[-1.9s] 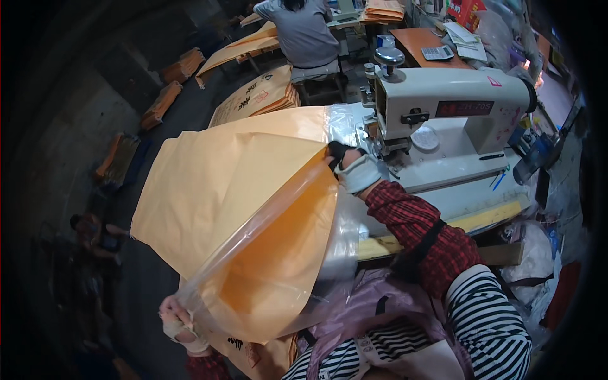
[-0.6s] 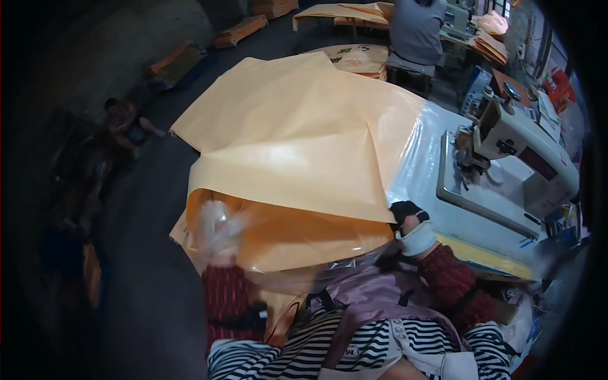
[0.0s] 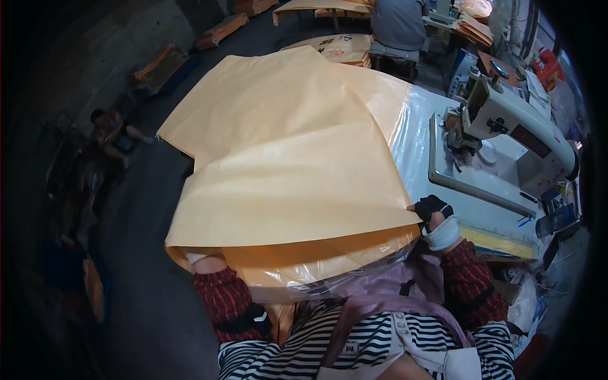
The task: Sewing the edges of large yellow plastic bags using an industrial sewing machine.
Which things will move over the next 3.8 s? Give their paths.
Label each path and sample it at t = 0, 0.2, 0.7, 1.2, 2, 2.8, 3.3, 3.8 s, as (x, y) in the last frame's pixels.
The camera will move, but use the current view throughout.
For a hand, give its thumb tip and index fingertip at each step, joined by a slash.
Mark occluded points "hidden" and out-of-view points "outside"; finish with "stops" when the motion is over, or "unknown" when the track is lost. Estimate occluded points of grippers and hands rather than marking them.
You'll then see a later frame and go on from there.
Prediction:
yellow woven plastic bag with clear liner: (285, 157) (292, 158) (306, 109) (339, 122) (374, 128) (392, 133) (395, 128) (399, 116)
left hand: (180, 227)/(191, 211) (172, 228)/(180, 212) (377, 42)/(362, 33) (414, 108)/(407, 107) (340, 243)/(330, 240) (424, 227)/(432, 216) (391, 232)/(388, 220) (419, 198)/(419, 194)
right hand: (416, 219)/(414, 208) (419, 216)/(416, 208) (397, 277)/(395, 272) (427, 268)/(427, 258) (438, 197)/(446, 171) (436, 186)/(446, 166) (437, 191)/(448, 170) (427, 177)/(440, 160)

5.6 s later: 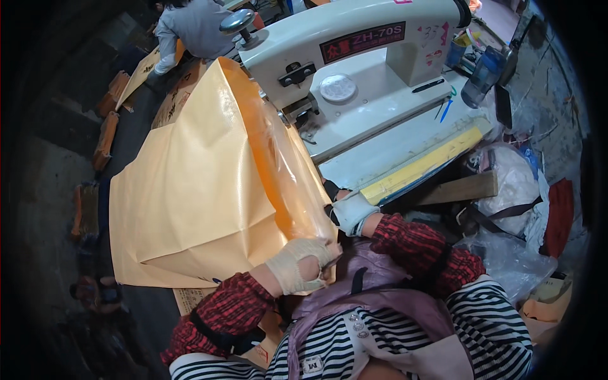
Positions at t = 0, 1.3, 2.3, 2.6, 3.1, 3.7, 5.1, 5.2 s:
yellow woven plastic bag with clear liner: (219, 185) (222, 187) (214, 187) (204, 143) (223, 188) (222, 192) (195, 142) (189, 139)
left hand: (330, 269)/(330, 258) (311, 295)/(306, 286) (344, 272)/(340, 267) (270, 215)/(269, 210) (289, 212)/(298, 215) (316, 223)/(305, 211) (292, 185)/(286, 179) (291, 185)/(284, 180)
right hand: (332, 212)/(332, 197) (324, 217)/(323, 192) (314, 204)/(319, 201) (313, 194)/(311, 165) (314, 197)/(318, 175) (336, 247)/(333, 230) (301, 172)/(306, 183) (298, 167)/(300, 173)

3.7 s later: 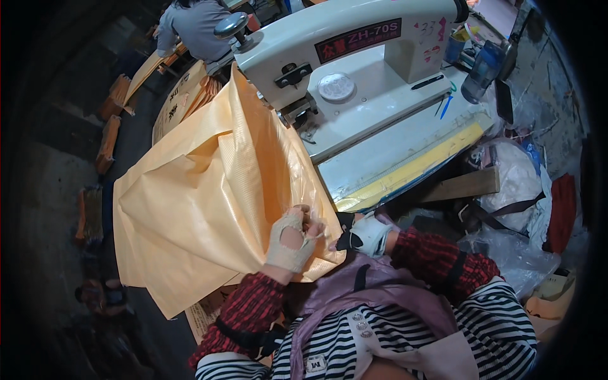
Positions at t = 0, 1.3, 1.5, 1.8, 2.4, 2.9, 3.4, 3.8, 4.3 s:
yellow woven plastic bag with clear liner: (223, 195) (195, 146) (189, 143) (176, 158) (157, 178) (175, 185) (93, 182) (173, 232) (189, 244)
left hand: (315, 222)/(305, 211) (292, 186)/(286, 180) (291, 186)/(284, 181) (289, 222)/(284, 212) (93, 168)/(101, 167) (125, 242)/(131, 243) (29, 205)/(35, 196) (159, 284)/(159, 282) (167, 284)/(156, 282)
right hand: (337, 246)/(333, 229) (300, 173)/(306, 183) (296, 168)/(299, 174) (273, 156)/(271, 141) (305, 209)/(285, 182) (336, 210)/(313, 173) (306, 198)/(305, 193) (301, 293)/(300, 281) (255, 170)/(252, 159)

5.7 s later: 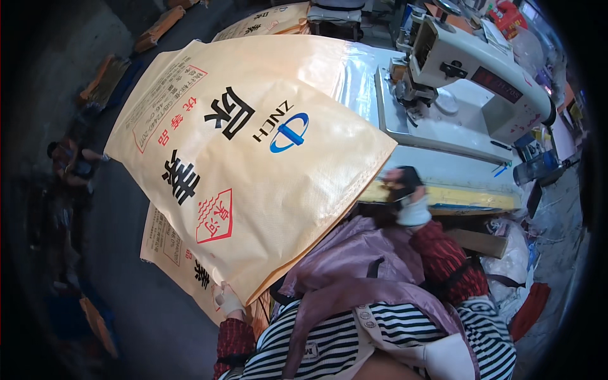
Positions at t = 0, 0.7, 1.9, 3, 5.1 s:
yellow woven plastic bag with clear liner: (233, 157) (188, 233) (210, 242) (207, 235) (165, 255)
yellow woven plastic bag with clear liner: (299, 66) (299, 66) (299, 66) (299, 66) (242, 110)
left hand: (229, 280)/(230, 277) (219, 337)/(222, 337) (240, 340)/(236, 340) (276, 240)/(275, 236) (139, 165)/(146, 163)
right hand: (395, 184)/(391, 178) (287, 222)/(290, 227) (304, 221)/(308, 215) (308, 235)/(308, 231) (338, 132)/(335, 120)

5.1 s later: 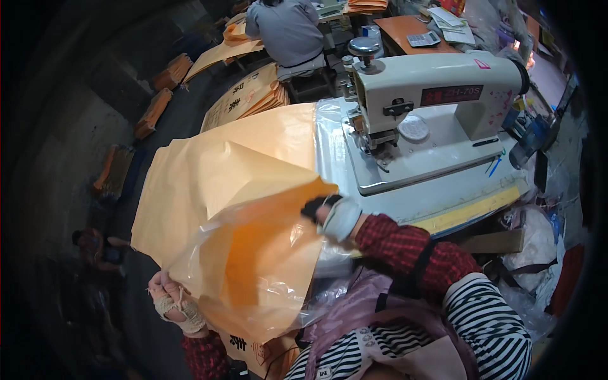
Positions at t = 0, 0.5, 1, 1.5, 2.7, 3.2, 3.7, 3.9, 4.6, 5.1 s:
yellow woven plastic bag with clear liner: (233, 209) (233, 212) (247, 221) (233, 222) (259, 219) (256, 232) (237, 216) (221, 198) (276, 204) (250, 190)
left hand: (164, 278)/(169, 275) (217, 333)/(213, 324) (261, 275)/(253, 270) (207, 313)/(185, 304) (227, 310)/(226, 301) (178, 341)/(181, 331) (171, 155)/(167, 157) (265, 108)/(264, 109) (355, 151)/(352, 146) (280, 262)/(280, 259)
right hand: (318, 204)/(313, 193) (289, 152)/(283, 143) (349, 208)/(352, 198) (329, 238)/(324, 232) (362, 236)/(357, 233) (365, 251)/(359, 246) (375, 286)/(377, 281) (387, 292)/(386, 286) (414, 279)/(413, 256) (374, 201)/(371, 192)

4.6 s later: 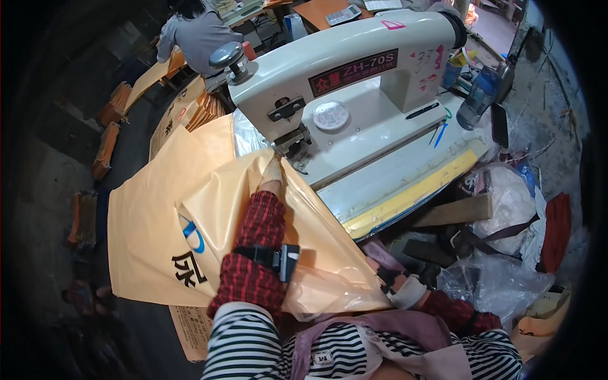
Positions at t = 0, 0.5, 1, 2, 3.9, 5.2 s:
yellow woven plastic bag with clear liner: (223, 223) (198, 212) (201, 227) (200, 229) (208, 227) (212, 232)
left hand: (276, 156)/(274, 150) (234, 285)/(235, 281) (314, 289)/(313, 279) (255, 325)/(253, 319) (319, 317)/(319, 316) (300, 282)/(281, 275)
right hand: (365, 276)/(358, 253) (297, 210)/(294, 199) (306, 222)/(292, 190) (312, 238)/(305, 209) (293, 218)/(292, 182) (320, 268)/(323, 263)

